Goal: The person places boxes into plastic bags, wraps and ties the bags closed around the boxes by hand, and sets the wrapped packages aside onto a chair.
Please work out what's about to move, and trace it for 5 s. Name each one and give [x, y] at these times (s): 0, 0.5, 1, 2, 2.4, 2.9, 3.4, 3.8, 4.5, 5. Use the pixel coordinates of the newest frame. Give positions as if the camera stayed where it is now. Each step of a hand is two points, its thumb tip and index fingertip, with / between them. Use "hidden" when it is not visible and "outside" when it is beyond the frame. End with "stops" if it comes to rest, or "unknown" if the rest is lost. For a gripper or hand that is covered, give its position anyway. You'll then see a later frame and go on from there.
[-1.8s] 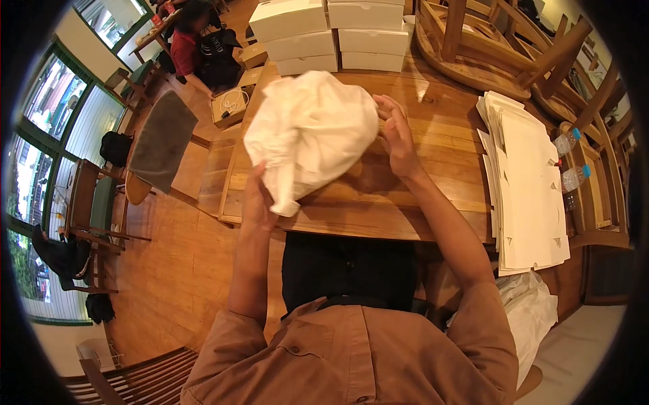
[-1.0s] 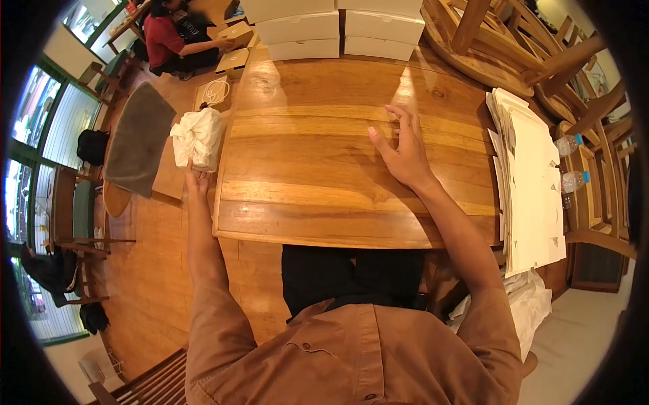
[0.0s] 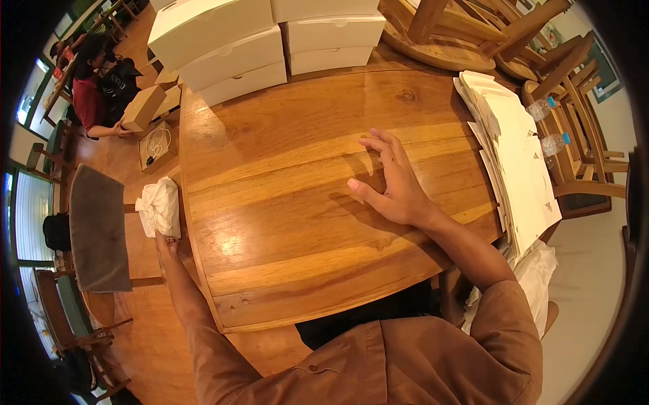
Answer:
tied white plastic bag package: [159, 209] [161, 199] [164, 214] [127, 257] [127, 257] [158, 208] [154, 213] [153, 218] [158, 216] [157, 228]
left hand: [154, 222]/[160, 218] [150, 219]/[154, 216] [144, 229]/[146, 231] [142, 379]/[128, 353] [121, 352]/[107, 320] [171, 208]/[149, 201] [169, 208]/[144, 206] [169, 220]/[140, 227] [178, 228]/[157, 232] [137, 192]/[127, 194]
right hand: [353, 183]/[365, 137] [350, 184]/[359, 140] [352, 179]/[354, 142] [345, 181]/[346, 143] [348, 182]/[350, 141] [343, 184]/[346, 143] [343, 186]/[348, 145] [341, 188]/[349, 144] [339, 198]/[353, 148] [342, 197]/[350, 153]

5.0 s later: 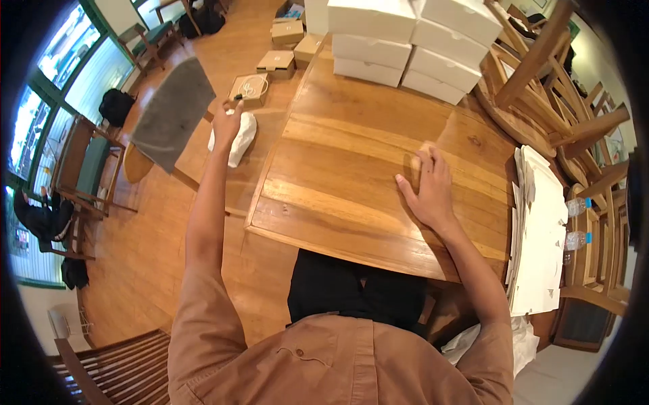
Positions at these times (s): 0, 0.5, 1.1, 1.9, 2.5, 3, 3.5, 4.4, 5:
white cardboard box: [463, 16] [463, 16] [468, 27] [414, 153] hidden hidden hidden hidden [417, 162]
left hand: [241, 99]/[228, 97] outside [498, 41]/[463, 1] [407, 212]/[377, 164] unknown
right hand: [402, 176]/[421, 149] [492, 70]/[497, 75] [541, 69]/[529, 61] [432, 212]/[468, 194] [581, 314]/[584, 284] [548, 362]/[562, 332] [567, 310]/[567, 299] [430, 269]/[438, 265] [422, 273]/[430, 270]

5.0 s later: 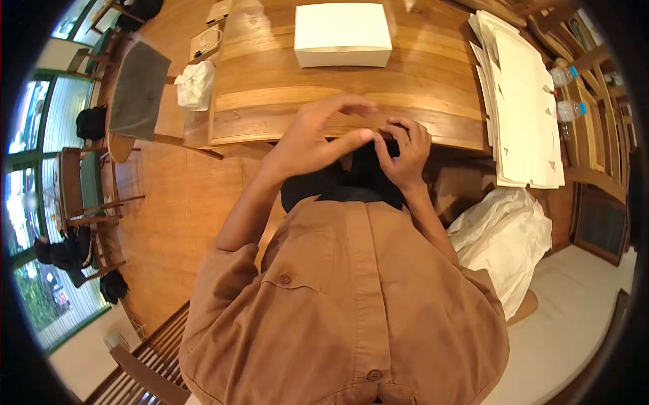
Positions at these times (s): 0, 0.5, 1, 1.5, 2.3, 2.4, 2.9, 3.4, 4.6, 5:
white plastic bag: hidden [496, 238] [496, 238] [496, 238] [520, 259] [522, 261] [553, 270] [525, 109] [417, 26] outside
left hand: [367, 141]/[373, 106] [358, 117]/[352, 104] [364, 124]/[357, 107] [369, 118]/[362, 103] [446, 157]/[473, 133] [447, 159]/[473, 134] unknown
right hand: [379, 133]/[386, 127] [541, 192]/[542, 195] [517, 212]/[526, 221] [521, 217]/[528, 221] [514, 228]/[528, 226] [516, 230]/[529, 228] [534, 244]/[551, 242] [488, 138]/[485, 112] [465, 68]/[454, 64] outside

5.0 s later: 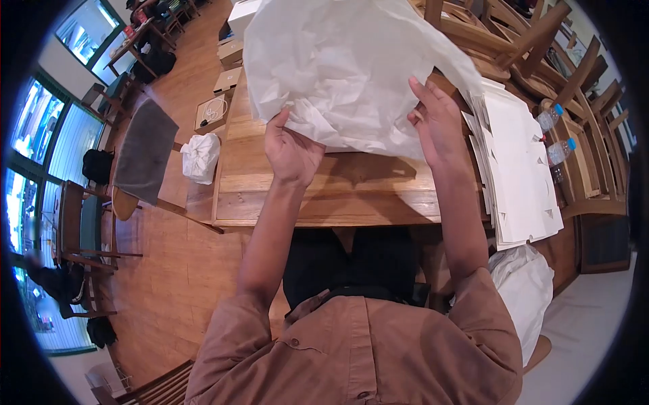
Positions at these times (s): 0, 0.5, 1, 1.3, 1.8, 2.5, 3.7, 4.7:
white plastic bag: [350, 76] [342, 9] [367, 76] [303, 102] [314, 95] [312, 81] [270, 82] [251, 112]
left hand: [278, 108]/[299, 83] [330, 123]/[339, 127] [325, 90]/[307, 66] [276, 88]/[264, 83] [281, 66]/[275, 71] [254, 50]/[255, 48] [199, 59]/[197, 61] [259, 176]/[188, 148]
right hand: [414, 77]/[409, 77] outside [293, 76]/[291, 71] [303, 61]/[301, 57] [318, 81]/[307, 73] [317, 88]/[322, 94] [237, 84]/[226, 61] [242, 128]/[232, 109]

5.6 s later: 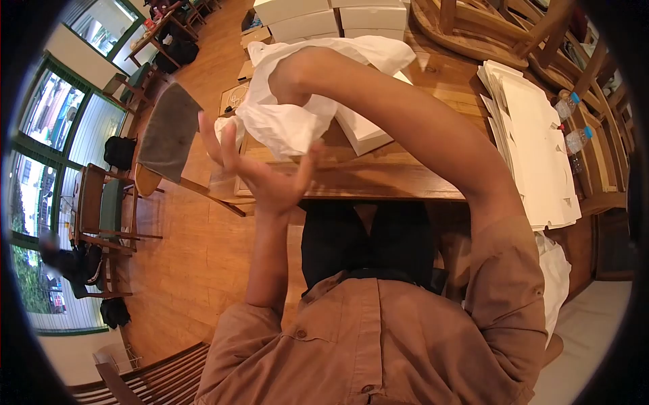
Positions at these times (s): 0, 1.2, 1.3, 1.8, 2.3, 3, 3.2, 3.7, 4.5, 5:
white cardboard box: [367, 126] [367, 126] [367, 126] [385, 108] [382, 109] [390, 113] [388, 119] [391, 120] [393, 138] [414, 117]
white plastic bag: [299, 101] [306, 82] [307, 79] [310, 80] [312, 78] [320, 77] [329, 75] [335, 69] [354, 68] [339, 58]
left hand: [316, 138]/[231, 117] [257, 101]/[225, 84] [256, 100]/[226, 83] [265, 111]/[240, 96] [268, 110]/[242, 90] [285, 120]/[256, 97] [299, 121]/[265, 94] [309, 117]/[279, 88] [315, 97]/[300, 81] [318, 97]/[303, 76]
right hand: [293, 110]/[298, 94] [376, 112]/[388, 111] [387, 104]/[398, 104] [405, 102]/[417, 114] [410, 105]/[418, 110] [418, 117]/[425, 103] [413, 123]/[425, 106] [404, 155]/[416, 129] [426, 142]/[436, 126] [455, 136]/[435, 126]

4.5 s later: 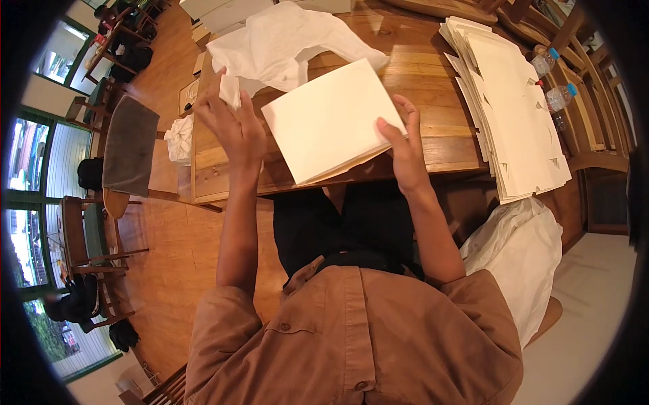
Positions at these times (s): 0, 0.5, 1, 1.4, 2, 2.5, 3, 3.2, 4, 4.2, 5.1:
white cardboard box: [333, 122] [352, 92] [340, 81] [365, 66] [387, 68] [391, 95] hidden hidden hidden hidden hidden
white plastic bag: [284, 46] [262, 39] [264, 45] [284, 47] [307, 78] [326, 81] [359, 82] [369, 79] [405, 28] [390, 20] [371, 40]
left hand: [243, 88]/[227, 74] [246, 88]/[224, 69] [264, 101]/[250, 65] [287, 105]/[271, 60] [215, 80]/[198, 66] [234, 57]/[256, 52] [280, 56]/[294, 57] [292, 47]/[306, 46] [334, 42]/[339, 25] [339, 45]/[343, 30] [392, 114]/[393, 116]
right hand: [380, 116]/[392, 95] [413, 105]/[390, 95] [393, 78]/[381, 79] [417, 66]/[404, 72] [400, 79]/[403, 82] [398, 70]/[385, 71] [395, 61]/[387, 55] [408, 69]/[402, 56] [450, 21]/[439, 26] [443, 8]/[437, 17] [391, 43]/[396, 41]

